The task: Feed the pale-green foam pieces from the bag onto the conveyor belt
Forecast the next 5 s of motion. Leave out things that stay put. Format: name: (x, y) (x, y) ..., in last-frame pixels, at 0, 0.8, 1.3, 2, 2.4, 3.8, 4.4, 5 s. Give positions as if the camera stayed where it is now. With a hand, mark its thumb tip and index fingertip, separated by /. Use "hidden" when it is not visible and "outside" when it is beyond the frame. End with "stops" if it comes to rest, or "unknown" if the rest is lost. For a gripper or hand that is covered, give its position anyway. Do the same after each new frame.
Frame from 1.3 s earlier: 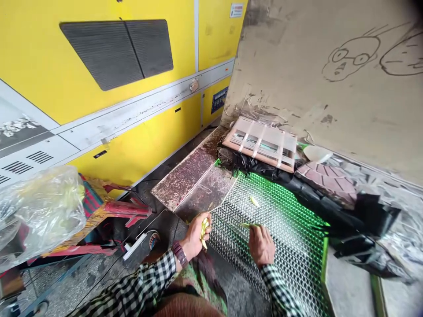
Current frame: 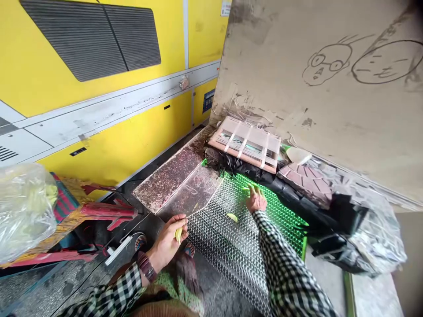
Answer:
handful of pale-green foam pieces: (178, 234) (202, 226) (202, 226) (190, 229) (191, 233) (195, 231) (208, 228) hidden
pale-green foam piece: hidden hidden hidden (235, 220) (250, 210) hidden hidden hidden
pale-green foam piece: hidden hidden hidden hidden hidden (224, 232) (238, 215) (238, 215)
left hand: (186, 221)/(183, 216) (207, 220)/(207, 211) (206, 220)/(210, 209) (193, 220)/(195, 212) (193, 222)/(196, 215) (200, 224)/(203, 216) (205, 218)/(214, 223) (135, 222)/(142, 216)
right hand: (250, 193)/(247, 186) (206, 227)/(205, 227) (205, 222)/(204, 223) (229, 224)/(229, 219) (228, 214)/(226, 215) (222, 232)/(222, 227) (207, 242)/(201, 237) (223, 220)/(220, 219)

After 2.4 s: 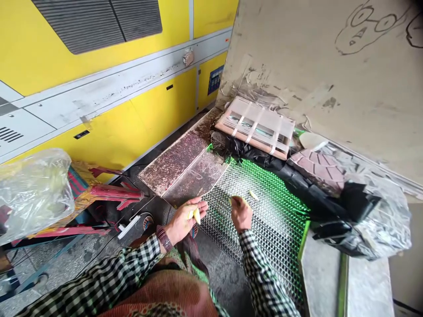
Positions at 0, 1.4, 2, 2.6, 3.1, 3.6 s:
clear plastic bag of foam pieces: (34, 194) (34, 194) (34, 194) (34, 194) (34, 194) outside
handful of pale-green foam pieces: (196, 215) (199, 214) (212, 211) hidden hidden hidden
pale-green foam piece: hidden (228, 215) (242, 200) (242, 200) hidden hidden
left hand: (198, 205)/(200, 198) (205, 207)/(207, 200) (210, 202)/(218, 207) (142, 204)/(148, 199) (14, 222)/outside outside
right hand: (232, 198)/(229, 199) (225, 215)/(225, 210) (211, 223)/(205, 219) (227, 204)/(225, 203) (105, 204)/(112, 198) (21, 180)/(37, 177)

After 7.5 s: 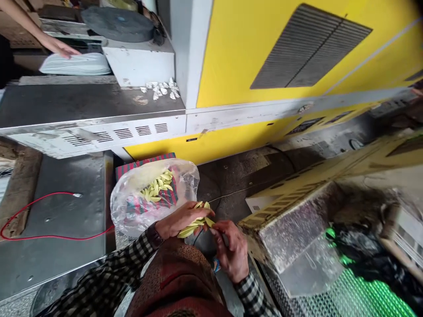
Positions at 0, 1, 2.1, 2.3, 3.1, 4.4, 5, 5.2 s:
handful of pale-green foam pieces: (196, 224) outside outside outside outside outside outside outside
left hand: (214, 211)/(213, 218) outside outside outside outside outside outside outside
right hand: (219, 232)/(214, 230) outside outside outside outside outside outside outside

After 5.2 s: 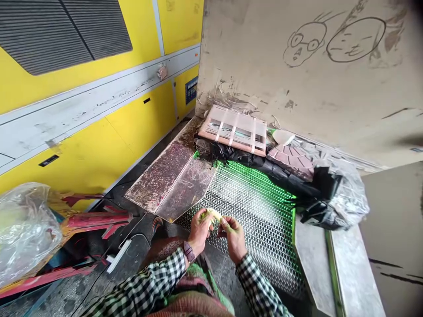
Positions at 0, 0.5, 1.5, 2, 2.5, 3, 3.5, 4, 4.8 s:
handful of pale-green foam pieces: (211, 216) (212, 217) (208, 227) (209, 223) (209, 226) (209, 231) (206, 230) (203, 229) (209, 224)
pale-green foam piece: hidden (233, 206) (243, 177) hidden hidden hidden hidden hidden hidden
pale-green foam piece: hidden hidden (234, 218) (243, 185) (243, 185) (243, 185) hidden hidden hidden
pale-green foam piece: hidden hidden hidden hidden (233, 217) (249, 174) (249, 174) (249, 174) hidden
pale-green foam piece: hidden hidden hidden hidden hidden (234, 223) (242, 197) stops
left hand: (214, 212)/(212, 212) (215, 213)/(213, 216) (213, 214)/(216, 216) (214, 219)/(213, 212) (211, 217)/(211, 213) (213, 219)/(212, 215) (208, 218)/(209, 213) (205, 217)/(207, 211) (212, 214)/(213, 207)
right hand: (222, 218)/(221, 222) (231, 212)/(230, 214) (233, 219)/(233, 222) (215, 224)/(214, 225) (233, 223)/(231, 225) (238, 221)/(236, 223) (240, 207)/(240, 206) (240, 211)/(238, 214) (217, 231)/(217, 229)

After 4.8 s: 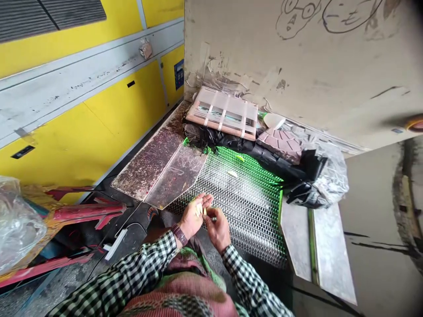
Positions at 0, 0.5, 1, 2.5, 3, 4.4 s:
handful of pale-green foam pieces: (200, 210) (192, 206) (194, 209) (204, 207) (205, 208) (194, 202)
pale-green foam piece: hidden (216, 209) (227, 189) hidden hidden hidden
pale-green foam piece: hidden hidden hidden hidden (227, 206) (241, 161)
left hand: (203, 200)/(204, 193) (196, 195)/(198, 190) (199, 198)/(202, 193) (207, 194)/(214, 192) (209, 205)/(208, 199) (194, 202)/(200, 201)
right hand: (208, 215)/(208, 214) (222, 206)/(221, 208) (214, 202)/(212, 203) (206, 208)/(207, 207) (226, 201)/(228, 205) (230, 206)/(229, 208)

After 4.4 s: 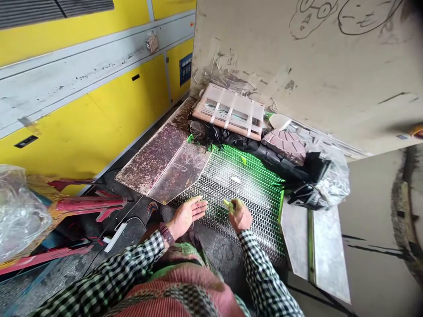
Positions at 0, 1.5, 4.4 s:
left hand: (197, 199)/(202, 198) outside unknown
right hand: (231, 204)/(231, 206) outside outside

